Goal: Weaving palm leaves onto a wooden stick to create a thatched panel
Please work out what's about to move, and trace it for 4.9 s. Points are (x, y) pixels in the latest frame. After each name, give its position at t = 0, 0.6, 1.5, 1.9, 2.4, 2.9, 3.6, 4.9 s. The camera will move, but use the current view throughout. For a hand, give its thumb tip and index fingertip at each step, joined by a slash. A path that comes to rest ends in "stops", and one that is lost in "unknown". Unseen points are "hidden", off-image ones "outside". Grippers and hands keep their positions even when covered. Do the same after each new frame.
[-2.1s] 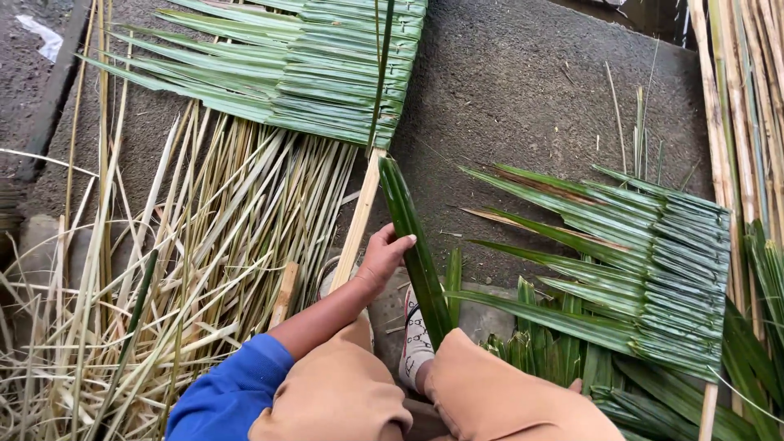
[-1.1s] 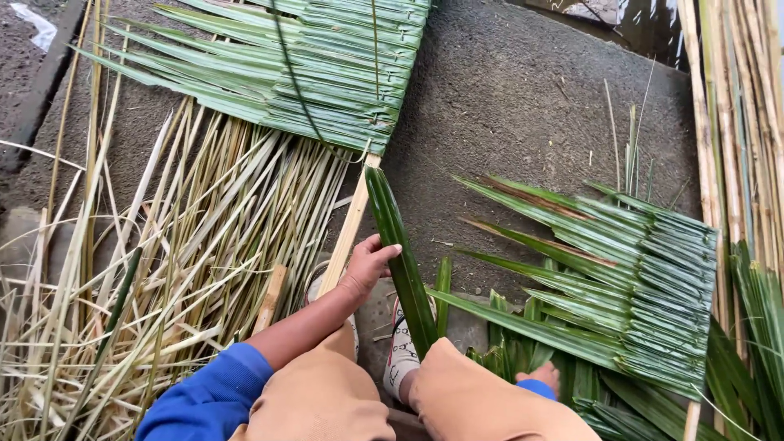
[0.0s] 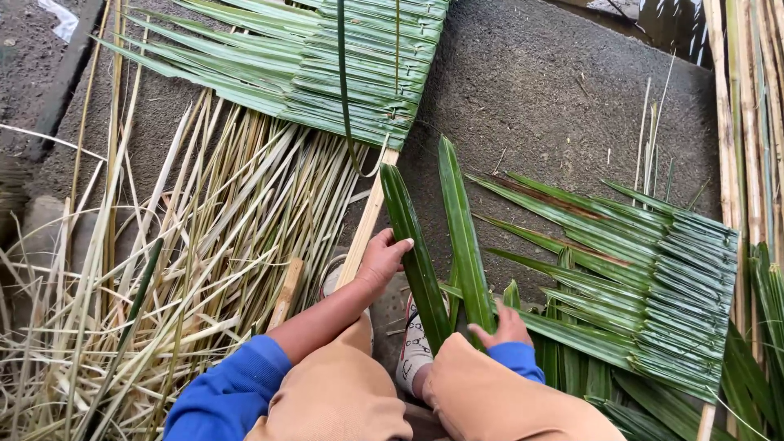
dark green palm leaf: (415, 260) (422, 255) (423, 258) (439, 255) (437, 263) (440, 262) (392, 188) (368, 165)
long green palm leaf: (466, 251) (454, 148) stops
green palm leaf: hidden hidden (515, 266) (479, 214) (448, 222) (445, 241) (392, 178) (368, 156)
left hand: (410, 243)/(410, 239) (425, 243)/(421, 233) (430, 239)/(425, 238) (446, 232)/(444, 230) (444, 229)/(441, 230) (439, 227)/(434, 232) (357, 171)/(354, 179) (328, 143)/(324, 154)
right hand: (472, 329)/(498, 302) (473, 320)/(477, 318) (503, 277)/(503, 271) (483, 223)/(478, 206) (449, 232)/(456, 213) (444, 241)/(448, 218) (413, 185)/(404, 169) (400, 163)/(403, 153)

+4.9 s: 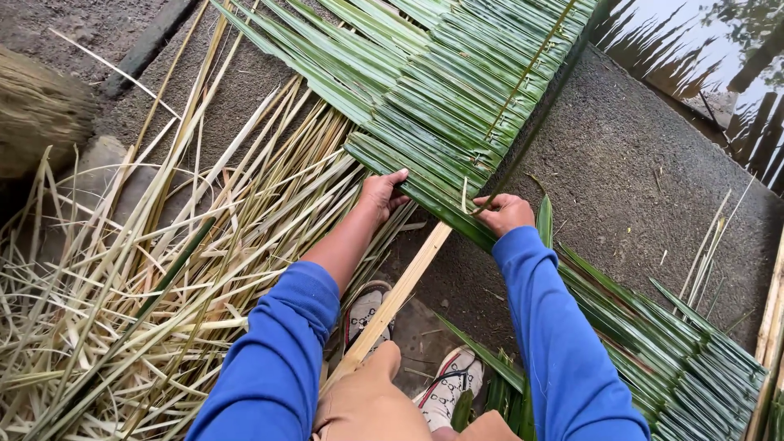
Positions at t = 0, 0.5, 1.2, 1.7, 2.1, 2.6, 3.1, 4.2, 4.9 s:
dark green palm leaf: (439, 203) (438, 205) (438, 206) (434, 201) (431, 198) (432, 196) (431, 194) (395, 167) (378, 167)
green palm leaf: (441, 195) (440, 195) (440, 195) (437, 192) (434, 188) (434, 187) (434, 186) (399, 159) (384, 159)
left hand: (405, 170)/(395, 177) (403, 169)/(392, 177) (432, 185)/(417, 193) (447, 210)/(439, 211) (451, 202)/(441, 208) (440, 205)/(428, 209) (441, 205)/(426, 208) (419, 173)/(407, 178) (386, 163)/(375, 169)
right hand: (473, 213)/(477, 203) (471, 214)/(476, 204) (470, 216)/(475, 206) (471, 219)/(474, 207) (471, 220)/(472, 208) (480, 221)/(476, 214) (470, 218)/(470, 215) (463, 200)/(464, 206) (461, 201)/(463, 205)

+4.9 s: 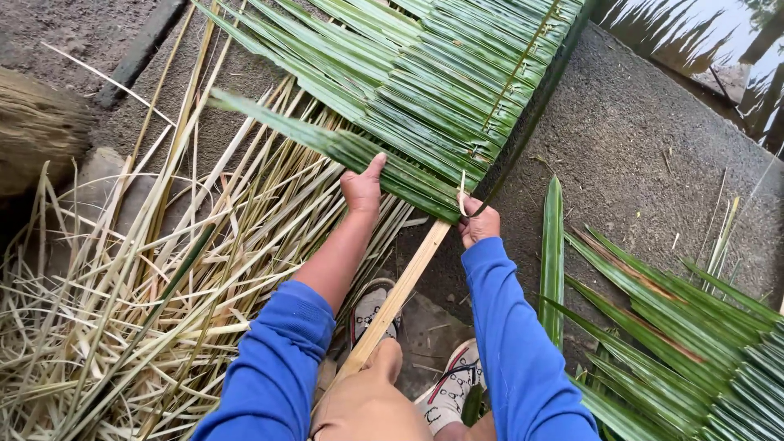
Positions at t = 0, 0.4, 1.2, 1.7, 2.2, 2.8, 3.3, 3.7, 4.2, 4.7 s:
dark green palm leaf: (374, 164) (360, 178) (370, 161) (381, 150) (377, 151) (375, 151) (376, 151) stops
green palm leaf: (380, 156) (362, 170) (373, 150) (385, 140) (381, 140) (380, 140) (381, 139) stops
thatched palm panel on a wooden stick: (447, 74) (447, 74) (447, 74) (447, 74) (451, 71) (453, 60) stops
thin stitching strip: (548, 92) (548, 92) (548, 92) (548, 92) (575, 85) (672, 33) (562, 131) (562, 123) (558, 165) (595, 64)
left hand: (381, 160)/(371, 166) (375, 171)/(365, 187) (447, 177)/(426, 192) (453, 176)/(436, 185) stops
right hand: (460, 194)/(463, 199) (462, 211)/(460, 211) (463, 195)/(462, 196) (470, 180)/(469, 184) (495, 147)/(497, 140) (499, 129)/(499, 129) (476, 168)/(472, 165) (473, 170)/(470, 168) (466, 172)/(468, 168) (482, 171)/(484, 166)

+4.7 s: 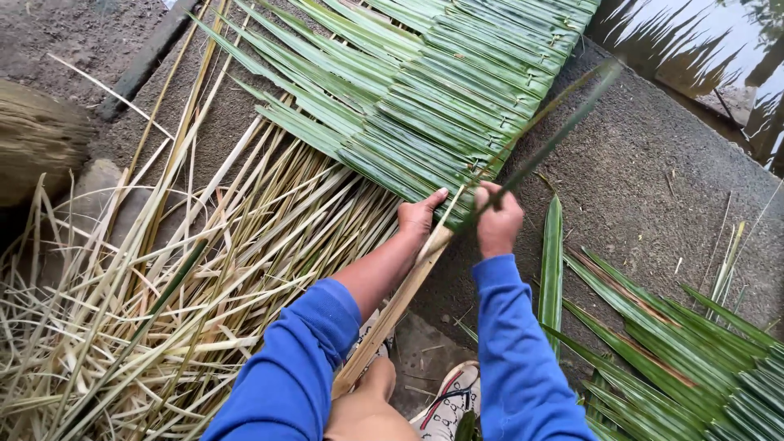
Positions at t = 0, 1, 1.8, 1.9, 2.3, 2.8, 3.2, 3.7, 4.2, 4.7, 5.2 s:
thin stitching strip: (588, 92) (504, 105) (497, 131) (485, 138) (496, 150) (519, 173) (542, 191) (525, 139) (515, 160) (519, 147) (489, 167)
left hand: (444, 195)/(429, 203) (447, 182)/(433, 196) (454, 179)/(436, 192) (445, 185)/(431, 197) (451, 184)/(432, 196) (444, 193)/(426, 200) (443, 194)/(426, 203) (436, 197)/(422, 205) (444, 198)/(431, 210) (450, 202)/(435, 209) (450, 203)/(434, 209)
right hand: (476, 193)/(478, 189) (459, 241)/(460, 229) (443, 212)/(442, 208) (443, 212)/(444, 207) (440, 215)/(444, 202) (452, 207)/(457, 203) (451, 205)/(455, 202) (457, 250)/(459, 249) (547, 156)/(556, 145) (465, 174)/(467, 168) (467, 169)/(466, 165)

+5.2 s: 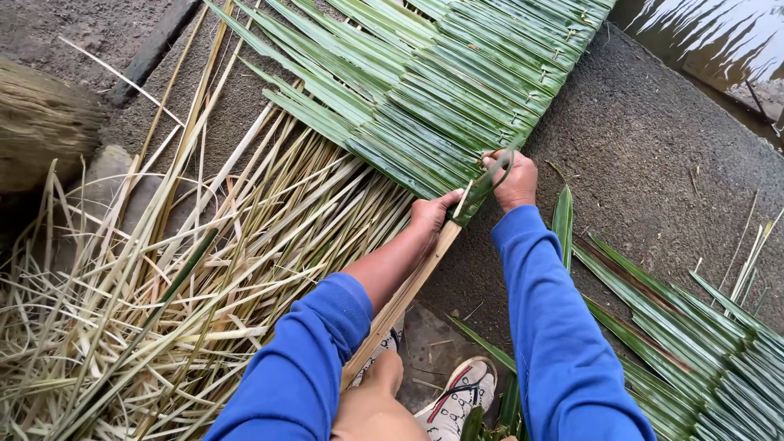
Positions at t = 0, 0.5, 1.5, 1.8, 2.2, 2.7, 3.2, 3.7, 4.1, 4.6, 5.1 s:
thin stitching strip: (507, 159) (502, 156) (503, 162) (508, 149) (515, 166) (509, 154) (515, 157) (516, 141) (566, 117) (550, 138) (421, 226)
right hand: (484, 160)/(483, 156) (477, 169)/(478, 163) (452, 232)/(455, 238) (449, 210)/(458, 211) (443, 250)/(446, 251) (455, 210)/(457, 212) (414, 278)/(421, 282) (453, 217)/(455, 207) (439, 250)/(440, 253) (441, 239)/(446, 223) (435, 253)/(432, 257)

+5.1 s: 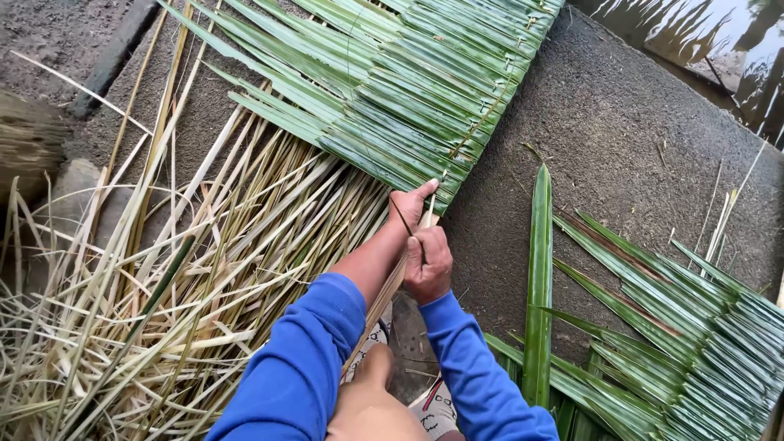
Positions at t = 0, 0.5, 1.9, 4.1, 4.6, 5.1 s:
long green palm leaf: (539, 292) (539, 292) (550, 361) (471, 326) (470, 324) (480, 325)
thatched palm panel on a wooden stick: (425, 75) (424, 72) (419, 97) stops
thin stitching strip: (399, 214) (397, 224) (499, 167) stops
bunch of green palm leaves: hidden hidden hidden (538, 411) (554, 336) (549, 338)
left hand: (439, 186)/(422, 196) (436, 185)/(424, 190) (533, 298)/(491, 273) (470, 322)/(466, 311) (468, 319)/(464, 308) (477, 315)/(474, 305)
right hand: (413, 238)/(411, 243) (405, 241)/(403, 254) (540, 358)/(551, 340) unknown

